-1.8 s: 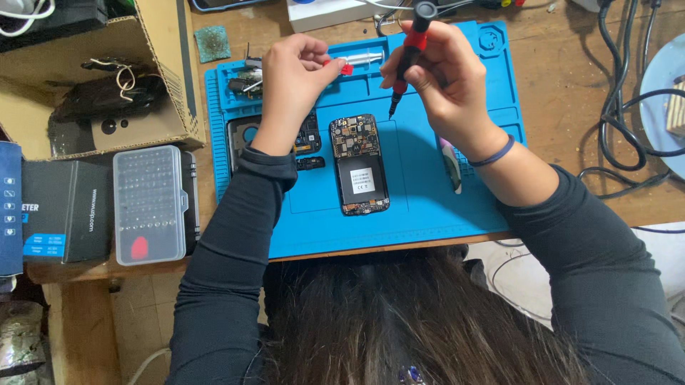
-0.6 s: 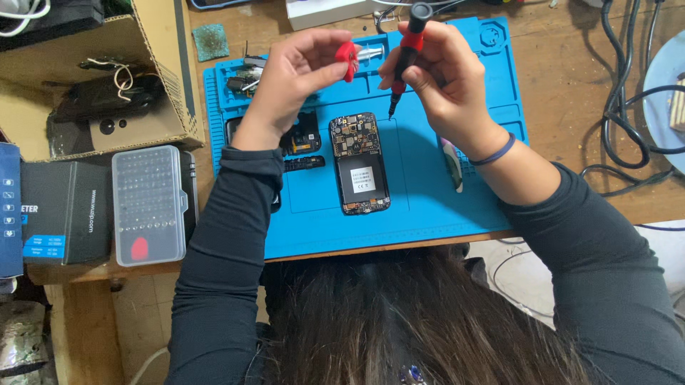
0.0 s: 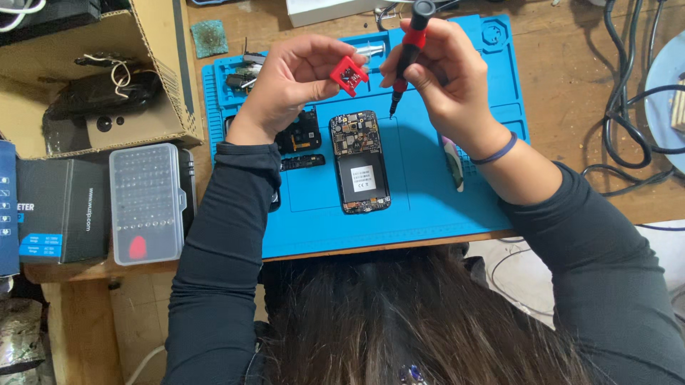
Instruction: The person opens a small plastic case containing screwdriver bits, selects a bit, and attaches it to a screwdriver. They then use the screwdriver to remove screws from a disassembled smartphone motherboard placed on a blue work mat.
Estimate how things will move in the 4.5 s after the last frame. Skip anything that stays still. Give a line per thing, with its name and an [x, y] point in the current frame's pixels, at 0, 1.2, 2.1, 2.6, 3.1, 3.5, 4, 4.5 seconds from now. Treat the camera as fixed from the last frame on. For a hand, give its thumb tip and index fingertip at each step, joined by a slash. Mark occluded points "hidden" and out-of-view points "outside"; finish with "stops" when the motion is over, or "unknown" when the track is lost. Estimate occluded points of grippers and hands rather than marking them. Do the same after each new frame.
red and black precision screwdriver: [408, 55] [415, 52] [422, 40] [419, 40] [350, 93] [320, 78] [335, 78] [337, 78]
left hand: [343, 88]/[352, 52] [351, 67]/[336, 73] [348, 82]/[339, 84] [332, 47]/[331, 53] [348, 90]/[349, 64] [318, 73]/[325, 42] [335, 80]/[339, 48] [337, 78]/[341, 49]
right hand: [409, 73]/[405, 29] [412, 63]/[421, 41] [427, 44]/[440, 21] [422, 48]/[440, 3] [352, 107]/[348, 76] [325, 85]/[311, 60] [339, 95]/[335, 85] [340, 96]/[335, 76]

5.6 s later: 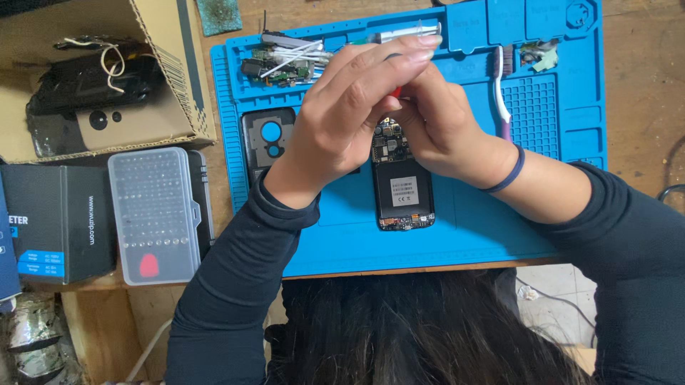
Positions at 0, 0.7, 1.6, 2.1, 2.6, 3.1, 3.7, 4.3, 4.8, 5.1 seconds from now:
red and black precision screwdriver: [396, 91] [397, 93] [396, 94] [399, 95] [397, 95] [386, 84] [383, 82] [386, 99] [363, 87] [375, 92]
left hand: [401, 92]/[418, 61] [397, 90]/[418, 67] [394, 88]/[417, 66] [396, 92]/[420, 69] [396, 97]/[418, 68] [387, 152]/[416, 38] [372, 143]/[413, 46] [369, 142]/[417, 61] [345, 99]/[383, 55] [381, 85]/[391, 54]
right hand: [391, 103]/[387, 79] [395, 105]/[390, 84] [393, 102]/[392, 84] [396, 108]/[397, 91] [393, 106]/[390, 85] [383, 107]/[387, 66] [385, 92]/[371, 88] [370, 122]/[363, 85] [377, 75]/[372, 53] [383, 77]/[387, 71]

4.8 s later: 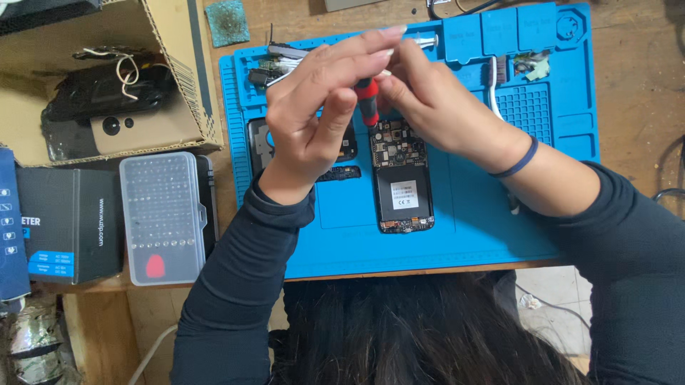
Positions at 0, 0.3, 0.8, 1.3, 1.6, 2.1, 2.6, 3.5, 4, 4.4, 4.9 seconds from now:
red and black precision screwdriver: [366, 94] [377, 99] [375, 89] [385, 86] hidden hidden hidden [385, 105] [382, 102] [395, 102] [417, 58]
left hand: [350, 103]/[385, 64] [383, 91]/[392, 63] [375, 115]/[398, 54] [385, 83]/[402, 49] [392, 100]/[416, 73] [402, 109]/[414, 87] [394, 113]/[412, 84] [375, 108]/[403, 80] [372, 107]/[400, 72] [393, 114]/[415, 62] [362, 68]/[380, 51]
right hand: [379, 83]/[374, 63] [384, 85]/[388, 80] [366, 133]/[368, 93] [377, 113]/[384, 87] [377, 134]/[382, 86] [387, 146]/[384, 74] [374, 142]/[386, 91] [374, 135]/[372, 92] [378, 128]/[374, 91] [403, 109]/[382, 120] [399, 86]/[391, 75]

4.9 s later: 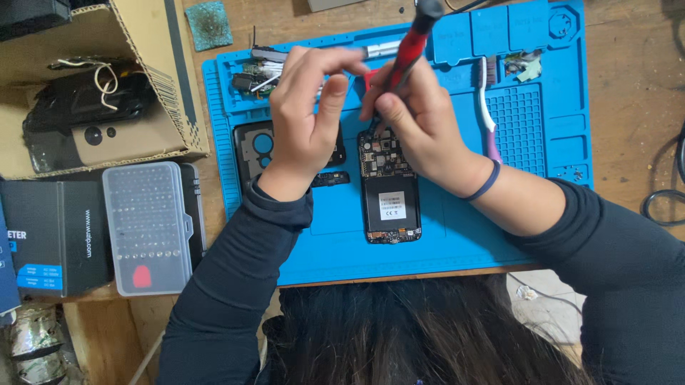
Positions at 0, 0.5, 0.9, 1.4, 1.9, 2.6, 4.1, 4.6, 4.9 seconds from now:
red and black precision screwdriver: [400, 70] [397, 67] [403, 65] [402, 63] [400, 64] [408, 62] [465, 36] [485, 60] [519, 103]
left hand: [340, 86]/[362, 62] [351, 71]/[339, 85] [356, 72]/[343, 88] [342, 71]/[342, 91] [344, 68]/[344, 89] [365, 87]/[360, 97] [369, 75]/[367, 72] [392, 113]/[381, 110] [389, 117]/[384, 120]
right hand: [382, 100]/[374, 85] [377, 94]/[373, 84] [396, 65]/[388, 64] [392, 70]/[383, 72] [387, 73]/[383, 74] [396, 67]/[390, 63] [479, 23]/[456, 21] [450, 84]/[466, 54] [520, 108]/[556, 54]

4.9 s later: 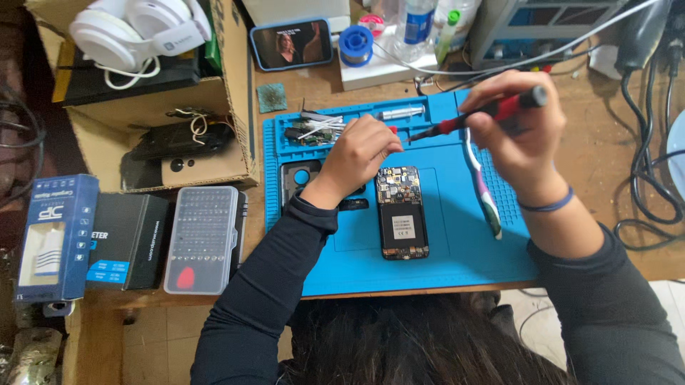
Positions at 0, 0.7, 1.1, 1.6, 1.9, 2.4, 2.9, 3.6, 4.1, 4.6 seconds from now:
red and black precision screwdriver: [476, 117] [393, 164] [387, 185] [388, 184] [387, 169] [389, 151] [392, 155] [416, 153] [386, 124] [395, 131]
left hand: [401, 146]/[398, 149] [394, 141]/[401, 134] [393, 139]/[405, 141] [405, 146]/[410, 143] [387, 133]/[407, 135] [386, 137]/[404, 151] [396, 144]/[402, 115] [407, 140]/[422, 121] [388, 121]/[380, 100] [402, 134]/[400, 124]
right hand: [476, 117]/[492, 91] [410, 197]/[388, 194] [382, 242]/[376, 217] [384, 235]/[374, 205] [392, 221]/[380, 203] [392, 202]/[388, 194] [388, 212]/[387, 197] [386, 200]/[388, 190] [390, 208]/[384, 215] [452, 122]/[457, 99]

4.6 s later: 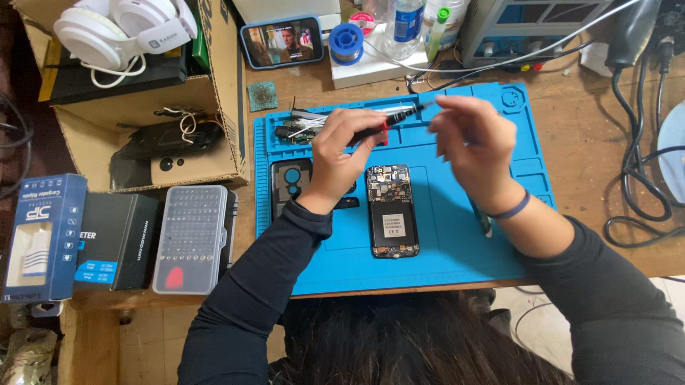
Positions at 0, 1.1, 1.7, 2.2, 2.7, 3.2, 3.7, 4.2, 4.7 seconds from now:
red and black precision screwdriver: [371, 128] [456, 126] [495, 176] [473, 175] stops
left hand: [388, 132]/[385, 122] [401, 152]/[404, 139] [393, 143]/[397, 137] [390, 141]/[392, 137] [396, 212]/[384, 162] [397, 215]/[391, 161] [395, 216]/[387, 165] stops
right hand: [438, 119]/[442, 97] [471, 88]/[471, 65] [488, 139]/[506, 134] [452, 186]/[493, 201] [426, 194]/[464, 185] [406, 193]/[405, 176] [398, 196]/[395, 184] [406, 183]/[399, 164] [399, 192]/[397, 174]

